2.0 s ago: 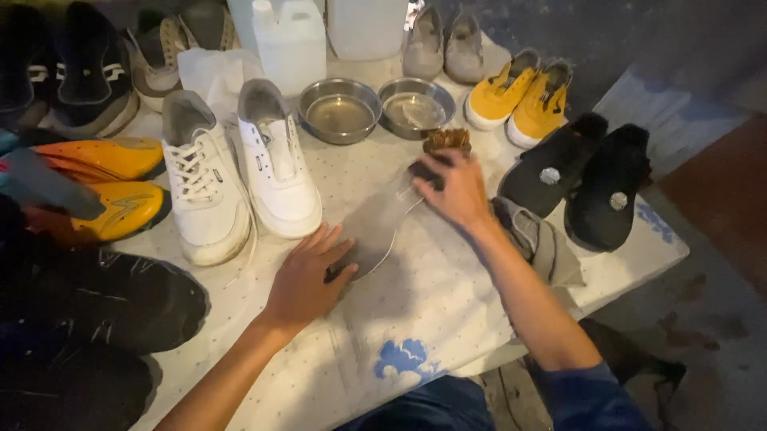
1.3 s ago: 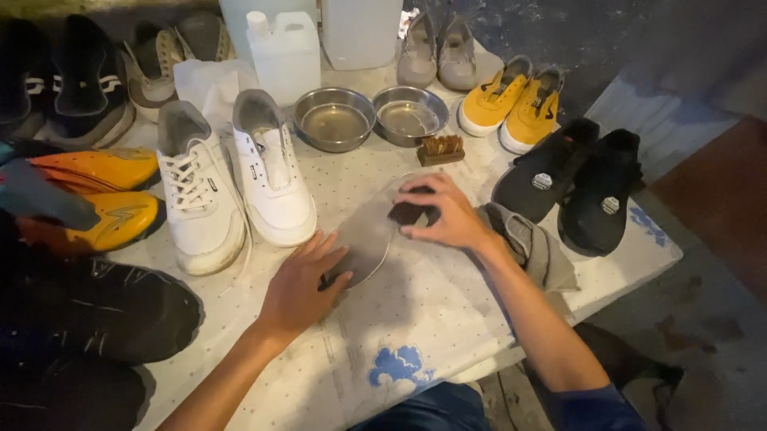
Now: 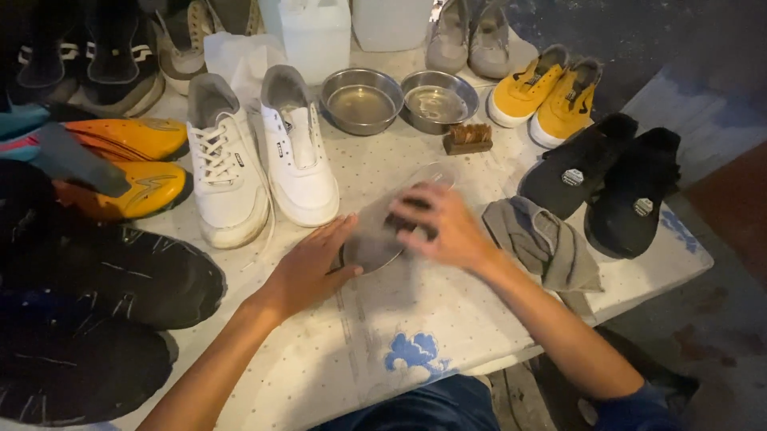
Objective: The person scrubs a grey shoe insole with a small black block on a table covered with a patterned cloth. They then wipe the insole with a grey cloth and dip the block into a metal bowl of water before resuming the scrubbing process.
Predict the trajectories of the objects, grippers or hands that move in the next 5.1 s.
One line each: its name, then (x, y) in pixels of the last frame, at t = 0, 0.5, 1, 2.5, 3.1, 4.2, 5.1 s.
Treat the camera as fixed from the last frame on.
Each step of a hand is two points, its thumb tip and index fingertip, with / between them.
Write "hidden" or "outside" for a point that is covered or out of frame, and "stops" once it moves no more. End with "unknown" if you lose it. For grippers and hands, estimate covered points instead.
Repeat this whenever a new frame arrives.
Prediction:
small black scrubbing block: (410, 218) (431, 176) (438, 164) (414, 187) (395, 204) (422, 189) (422, 205)
left hand: (359, 269)/(355, 221) (356, 270)/(354, 219) (357, 272)/(355, 218) (359, 271)/(352, 221) (358, 271)/(352, 219) (360, 272)/(352, 221) (365, 271)/(369, 241)
right hand: (395, 236)/(385, 206) (418, 187)/(422, 163) (425, 170)/(430, 150) (400, 200)/(400, 177) (383, 220)/(381, 193) (406, 205)/(404, 175) (412, 223)/(405, 192)

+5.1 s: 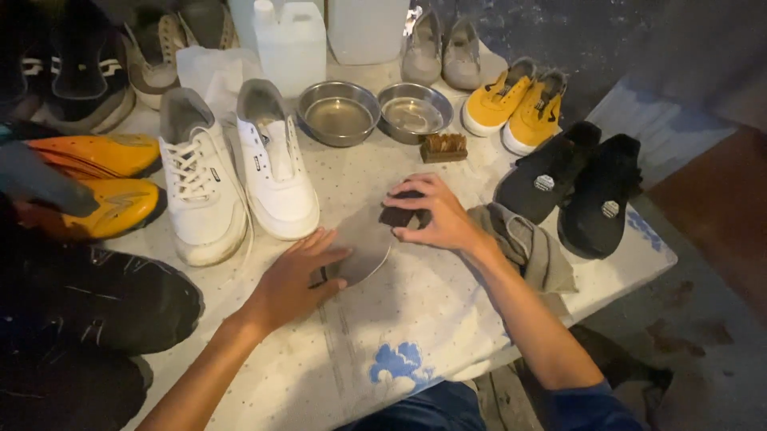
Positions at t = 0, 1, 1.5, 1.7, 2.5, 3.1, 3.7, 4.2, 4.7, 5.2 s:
grey shoe insole: (370, 233) (379, 228) (378, 227) (377, 230) (379, 225) (377, 230) (377, 228) (369, 215) (354, 230) (374, 257)
small black scrubbing block: (403, 214) (433, 180) (432, 176) (424, 195) (443, 178) (464, 157) (466, 169) (458, 181) stops
grey cloth: (530, 247) (530, 247) (530, 247) (530, 247) (530, 247) (530, 247) (530, 247) (530, 247) (510, 240) (527, 228)
left hand: (347, 283)/(351, 252) (346, 283)/(351, 254) (348, 281)/(350, 253) (346, 282)/(351, 253) (347, 282)/(351, 253) (349, 283)/(352, 254) (345, 278)/(357, 242) (306, 247)/(308, 201) (276, 216)/(275, 184) (355, 167)/(368, 154)
right hand: (393, 232)/(385, 202) (418, 193)/(423, 168) (420, 190)/(427, 168) (414, 202)/(417, 180) (432, 193)/(433, 169) (449, 166)/(461, 139) (489, 159)/(490, 154) (456, 201)/(469, 189) (497, 275)/(498, 232) (528, 217)/(533, 200)

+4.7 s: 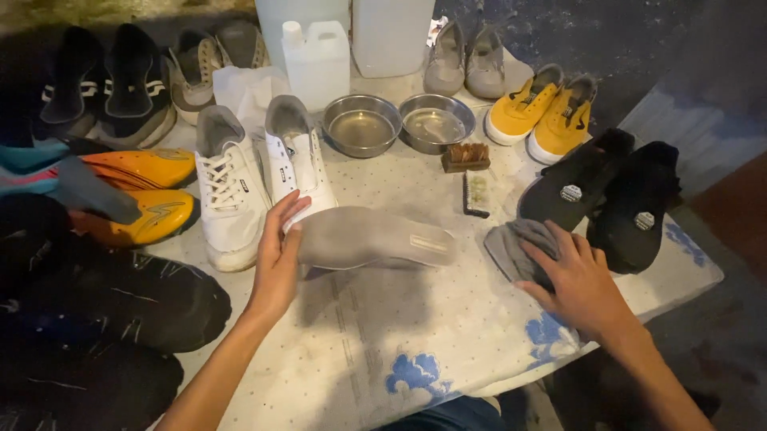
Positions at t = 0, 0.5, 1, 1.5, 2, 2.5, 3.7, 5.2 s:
grey shoe insole: (372, 238) (392, 265) (408, 271) (410, 280) (408, 268) (406, 266) (403, 262) (406, 259)
grey cloth: (527, 251) (540, 243) (439, 215) (442, 239) (481, 332) (433, 232) (455, 314) (444, 263)
left hand: (296, 224)/(296, 193) (374, 176)/(386, 163) (383, 201)/(397, 176) (390, 195)/(397, 180) (381, 194)/(395, 183) (384, 193)/(374, 170) (384, 194)/(378, 171) (390, 328)/(391, 306)
right hand: (518, 287)/(520, 242) (550, 227)/(556, 210) (411, 206)/(403, 191) (411, 240)/(411, 245) (462, 367)/(452, 365) (404, 244)/(392, 225) (426, 331)/(406, 327) (410, 274)/(405, 271)

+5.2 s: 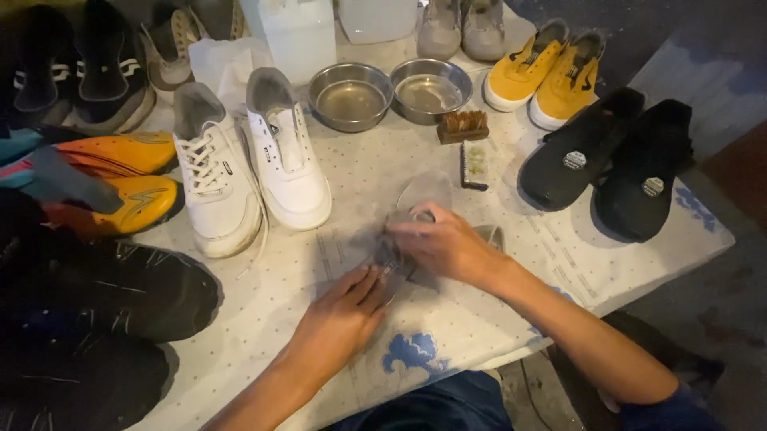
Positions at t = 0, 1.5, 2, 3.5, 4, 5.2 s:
grey shoe insole: (399, 239) (392, 232) (386, 246) (393, 240) (392, 236) (350, 89)
grey cloth: (431, 245) (426, 169) (416, 229) (424, 203) (415, 271) (497, 216)
left hand: (385, 311)/(385, 288) (368, 312)/(370, 288) (368, 302)/(369, 289) (364, 304)/(373, 287) (385, 311)/(352, 316) (287, 82)/(278, 64)
right hand: (403, 255)/(397, 252) (428, 173)/(408, 160) (405, 225)/(378, 231) (432, 202)/(400, 204) (407, 280)/(391, 289) (510, 203)/(504, 192)

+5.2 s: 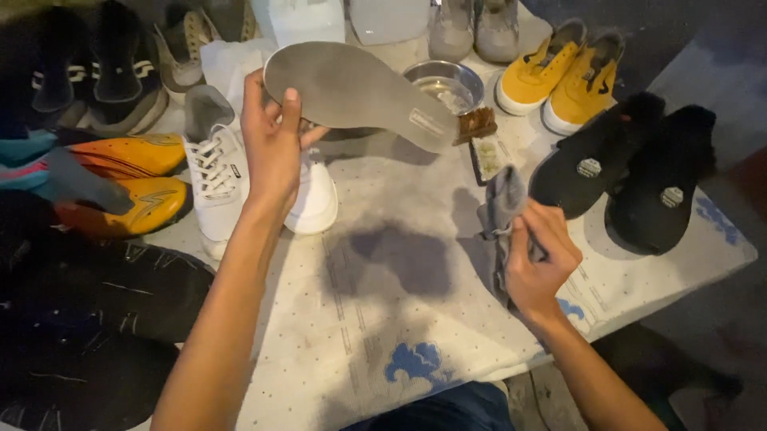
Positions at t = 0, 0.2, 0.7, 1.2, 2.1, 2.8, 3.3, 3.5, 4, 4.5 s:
grey shoe insole: (357, 96) (366, 97) (371, 232) (378, 247) (379, 250) (373, 219) (357, 156) (364, 169) (380, 231) (386, 250)
small black scrubbing block: (487, 159) (487, 159) (487, 159) (487, 159) (487, 159) (487, 159) (487, 159) (487, 159) (487, 164) (507, 154)
grey cloth: (506, 227) (492, 221) (471, 240) (414, 251) (446, 228) (485, 243) (484, 252) stops
left hand: (294, 89)/(285, 72) (280, 98)/(271, 84) (341, 278)/(317, 274) (365, 356)/(368, 300) (349, 318)/(369, 299) (307, 270)/(291, 210) (271, 132)/(265, 95) (281, 85)/(283, 48) (368, 130)/(358, 114) (385, 276)/(370, 220)
right hand: (520, 214)/(514, 203) (503, 213)/(498, 202) (460, 239)/(446, 224) (416, 250)/(378, 257) (425, 225)/(391, 220) (468, 266)/(470, 248) (460, 265)/(455, 230) (456, 241)/(461, 199) (475, 183)/(516, 133) (495, 164)/(541, 108)

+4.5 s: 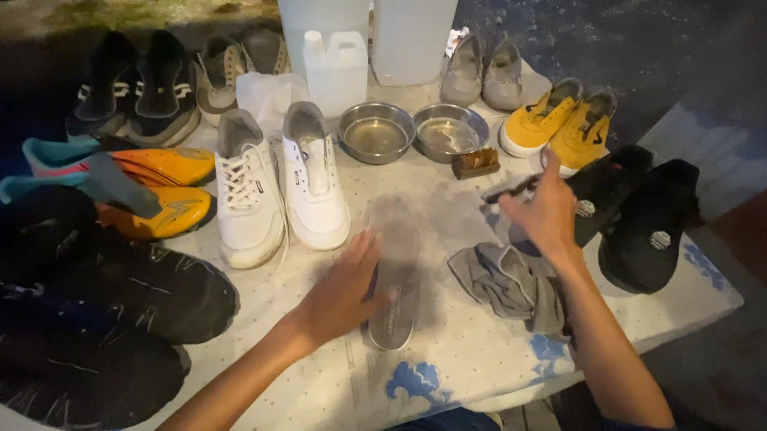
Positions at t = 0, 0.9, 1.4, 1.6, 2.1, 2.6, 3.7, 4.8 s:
small black scrubbing block: (513, 189) (436, 119) (435, 119) (445, 102) (451, 91) (459, 92) (444, 79) (428, 93)
grey cloth: (508, 284) (508, 284) (508, 284) (508, 284) (508, 284) (508, 284) (497, 209) (471, 191)
left hand: (395, 293)/(384, 240) (387, 339)/(387, 296) (387, 342)/(387, 295) (389, 342)/(387, 295) (390, 342)/(389, 297) (391, 342)/(389, 297) (476, 217)/(484, 196) (408, 357)/(407, 291)
right hand: (502, 198)/(545, 152) (434, 127)/(432, 110) (432, 130)/(430, 112) (442, 112)/(447, 80) (452, 105)/(456, 74) (457, 96)/(469, 68) (441, 99)/(443, 59) (430, 104)/(427, 83)

